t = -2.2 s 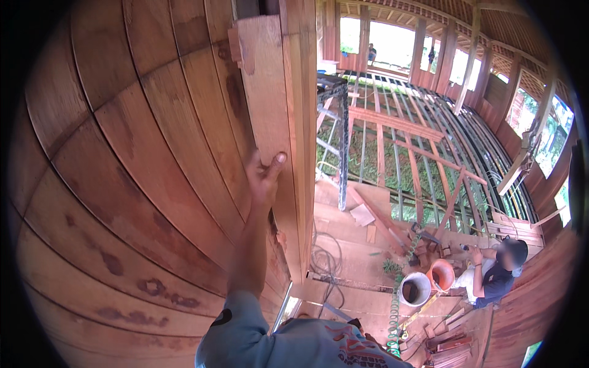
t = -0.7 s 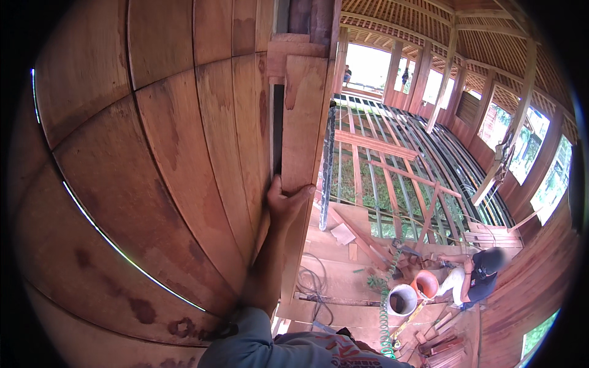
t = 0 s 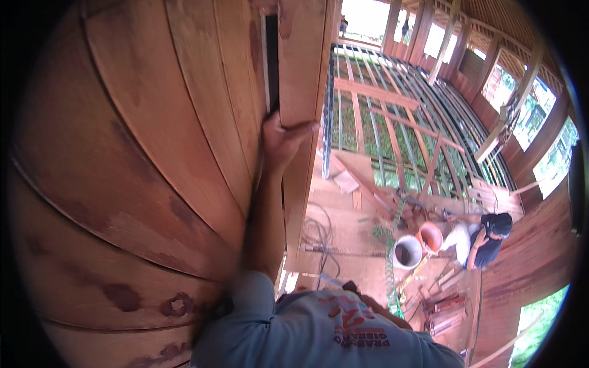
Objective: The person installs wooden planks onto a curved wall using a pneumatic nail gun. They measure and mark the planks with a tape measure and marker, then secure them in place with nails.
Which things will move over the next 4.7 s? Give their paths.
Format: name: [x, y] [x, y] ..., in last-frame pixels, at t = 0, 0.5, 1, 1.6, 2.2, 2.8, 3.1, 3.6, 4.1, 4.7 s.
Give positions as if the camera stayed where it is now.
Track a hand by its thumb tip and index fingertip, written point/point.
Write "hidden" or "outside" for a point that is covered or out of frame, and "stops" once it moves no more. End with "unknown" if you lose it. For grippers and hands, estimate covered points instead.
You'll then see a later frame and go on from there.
orange pneumatic nail gun: [351, 288] [350, 290] [395, 235] [430, 19] outside outside [312, 34] [308, 45] [302, 52] [309, 40]
long narrow wooden plank: [298, 115] [298, 121] [299, 110] [303, 109] [304, 108] [304, 104] [303, 108] [304, 118] [302, 142] [302, 115]
right hand: [357, 288]/[360, 289] [353, 298]/[357, 297] [387, 248]/[391, 235] [437, 77]/[434, 53] [422, 30]/[412, 6] [402, 26]/outside [367, 49]/[372, 24] [363, 81]/[363, 30] [351, 92]/[360, 37] [360, 84]/[371, 53]

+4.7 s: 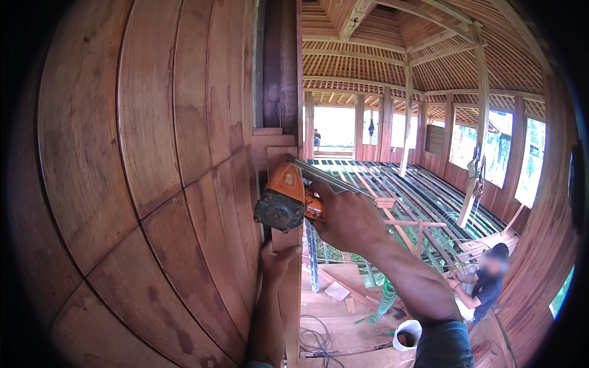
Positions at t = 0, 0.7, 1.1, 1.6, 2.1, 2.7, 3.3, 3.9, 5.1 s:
orange pneumatic nail gun: [287, 193] [271, 205] [270, 200] [274, 201] [359, 276] [363, 345] [346, 351] [353, 362] [357, 346]
long narrow wooden plank: [287, 241] [291, 264] [288, 244] [287, 245] [282, 244] [258, 243] [249, 246] [247, 260] [272, 298]
left hand: [299, 248]/[293, 235] [298, 249]/[288, 233] [299, 249]/[290, 234] [294, 247]/[288, 233] [293, 256]/[283, 245] [287, 306]/[277, 296] [286, 309]/[278, 300] [282, 313]/[275, 310] [289, 328]/[282, 322]
right hand: [321, 219]/[327, 194] [307, 229]/[303, 184] [308, 222]/[303, 180] [309, 227]/[309, 194] [351, 293]/[355, 285] [355, 357]/[358, 359] [341, 363]/[346, 362] outside [356, 355]/[356, 354]

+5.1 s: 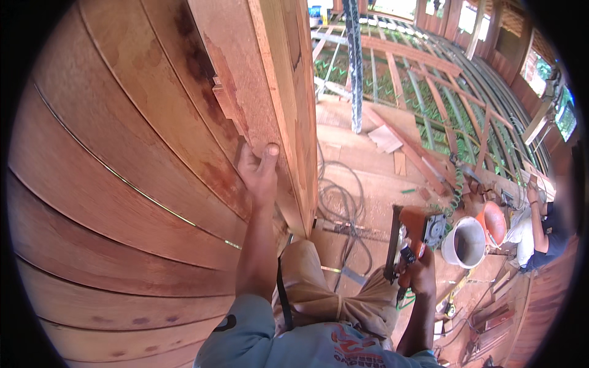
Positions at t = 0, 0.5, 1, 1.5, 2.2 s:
orange pneumatic nail gun: [414, 235] [415, 252] [414, 214] [303, 223] [256, 184]
long narrow wooden plank: [239, 64] [263, 52] [274, 61] [269, 47] [253, 22]
left hand: [273, 146]/[266, 135] [288, 148]/[281, 131] [292, 145]/[277, 116] [291, 146]/[281, 122] [275, 152]/[262, 130]
right hand: [407, 257]/[407, 253] [401, 271]/[405, 264] [383, 252]/[387, 243] [321, 255]/[321, 207] [296, 220]/[295, 165]

